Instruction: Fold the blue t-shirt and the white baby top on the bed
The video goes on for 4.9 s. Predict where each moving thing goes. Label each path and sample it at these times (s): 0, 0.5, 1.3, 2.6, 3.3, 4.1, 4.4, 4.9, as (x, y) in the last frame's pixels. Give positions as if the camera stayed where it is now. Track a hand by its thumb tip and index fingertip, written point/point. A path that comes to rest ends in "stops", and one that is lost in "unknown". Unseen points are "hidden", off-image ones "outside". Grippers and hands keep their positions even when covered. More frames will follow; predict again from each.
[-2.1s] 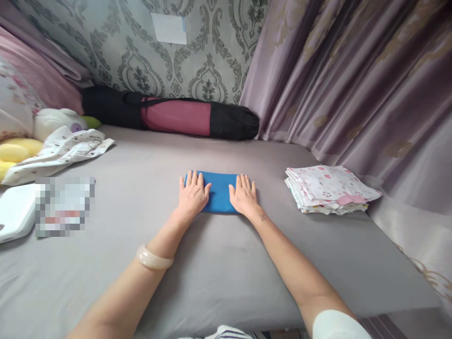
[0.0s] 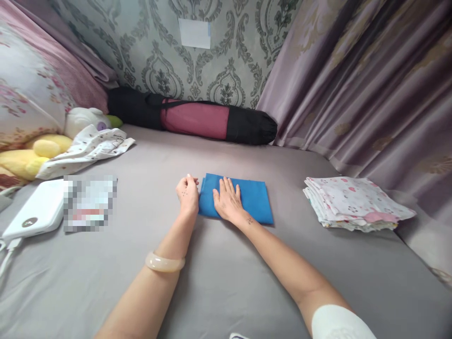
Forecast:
left hand: (190, 173)/(197, 181) (183, 172)/(190, 179) (181, 174)/(188, 178) (193, 170)/(197, 177) (203, 172)/(212, 175) stops
right hand: (215, 191)/(221, 180) (206, 189)/(211, 177) (199, 187)/(204, 176) (206, 188)/(208, 176) (221, 189)/(225, 178) (239, 190)/(244, 181) (241, 189)/(246, 181) (252, 189)/(258, 182)

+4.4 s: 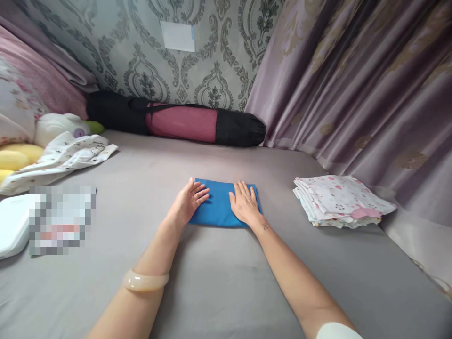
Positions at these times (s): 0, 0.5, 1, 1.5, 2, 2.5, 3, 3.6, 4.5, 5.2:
blue t-shirt: (225, 203) (225, 203) (225, 203) (225, 203) (225, 203) (225, 203) (226, 204) (226, 205) (234, 171) (227, 190)
left hand: (193, 178)/(201, 180) (193, 179)/(202, 182) (194, 179)/(201, 182) (192, 180)/(202, 184) (200, 180)/(201, 183) (203, 183)/(208, 178) (206, 185)/(208, 183) (205, 186)/(210, 182) (211, 155)/(214, 153) (195, 201)/(206, 198)
right hand: (231, 193)/(236, 184) (243, 192)/(248, 184) (238, 197)/(244, 186) (232, 200)/(238, 188) (211, 209)/(216, 194) (234, 189)/(232, 184) (244, 186)/(242, 186) (248, 189)/(242, 186) (262, 163)/(255, 161) (256, 204)/(245, 201)

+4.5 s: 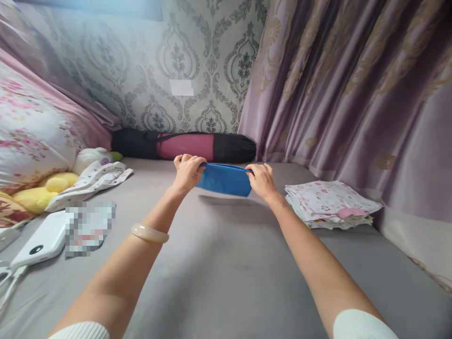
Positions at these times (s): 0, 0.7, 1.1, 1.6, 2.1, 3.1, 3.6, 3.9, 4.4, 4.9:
blue t-shirt: (225, 180) (222, 198) (222, 202) stops
left hand: (206, 169)/(209, 167) (195, 208)/(204, 206) (191, 219)/(203, 216) (216, 198)/(216, 196) (221, 197)/(222, 190) (222, 197)/(219, 190) (218, 195)/(208, 187) (217, 195)/(207, 188) (212, 193)/(202, 187) (209, 194)/(203, 188)
right hand: (248, 173)/(243, 172) (248, 210)/(239, 207) (248, 217)/(234, 215) (234, 200)/(228, 196) (224, 198)/(222, 190) (225, 198)/(224, 189) (230, 196)/(232, 188) (231, 196)/(234, 188) (237, 194)/(240, 188) (240, 193)/(242, 188)

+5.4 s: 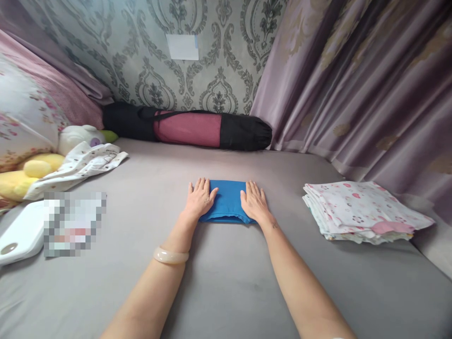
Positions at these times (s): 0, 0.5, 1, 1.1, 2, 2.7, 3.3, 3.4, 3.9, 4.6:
left hand: (216, 189)/(209, 180) (219, 189)/(211, 180) (225, 194)/(217, 182) (225, 194)/(218, 182) (195, 176)/(199, 176) (183, 175)/(187, 173) (180, 175)/(183, 173) stops
right hand: (243, 192)/(248, 183) (241, 192)/(246, 181) (239, 194)/(244, 183) (237, 195)/(242, 184) (217, 193)/(223, 182) (209, 191)/(217, 181) (202, 191)/(209, 180) (201, 191)/(208, 180) (195, 192)/(201, 180) (187, 195)/(191, 185)

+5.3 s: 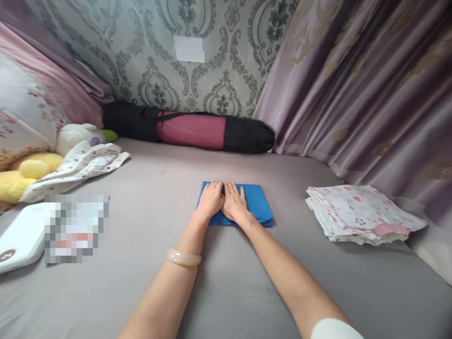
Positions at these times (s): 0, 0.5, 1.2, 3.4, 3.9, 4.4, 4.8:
blue t-shirt: (234, 203) (234, 203) (234, 203) (234, 203) (233, 204) (235, 207) (251, 208)
left hand: (219, 195)/(223, 184) (225, 195)/(228, 187) (229, 196)/(229, 188) (200, 186)/(199, 193) (204, 189)/(198, 196) (209, 196)/(200, 199) (224, 191)/(214, 192)
right hand: (223, 196)/(225, 184) (231, 196)/(233, 185) (239, 197)/(242, 186) (269, 195)/(265, 202) unknown

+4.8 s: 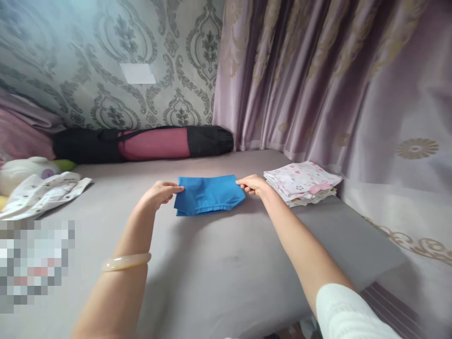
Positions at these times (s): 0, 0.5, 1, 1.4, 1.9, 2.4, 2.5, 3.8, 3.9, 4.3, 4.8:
blue t-shirt: (208, 194) (262, 175) (305, 170) (309, 172) (306, 176) stops
left hand: (188, 188)/(179, 191) (240, 166)/(234, 169) (285, 166)/(280, 170) (291, 174)/(288, 177) (286, 179)/(283, 180) (273, 185)/(272, 184) (265, 187)/(263, 186) (233, 193)/(235, 193) (233, 193)/(235, 193) (233, 193)/(237, 192) (228, 188)/(232, 186)
right hand: (236, 183)/(241, 185) (290, 165)/(295, 168) (332, 160)/(331, 163) (341, 156)/(337, 156) (338, 161)/(337, 163) (325, 167)/(323, 168) (321, 169)/(322, 169) (285, 173)/(293, 169) (285, 173)/(292, 169) (282, 178)/(285, 172) (243, 196)/(240, 199)

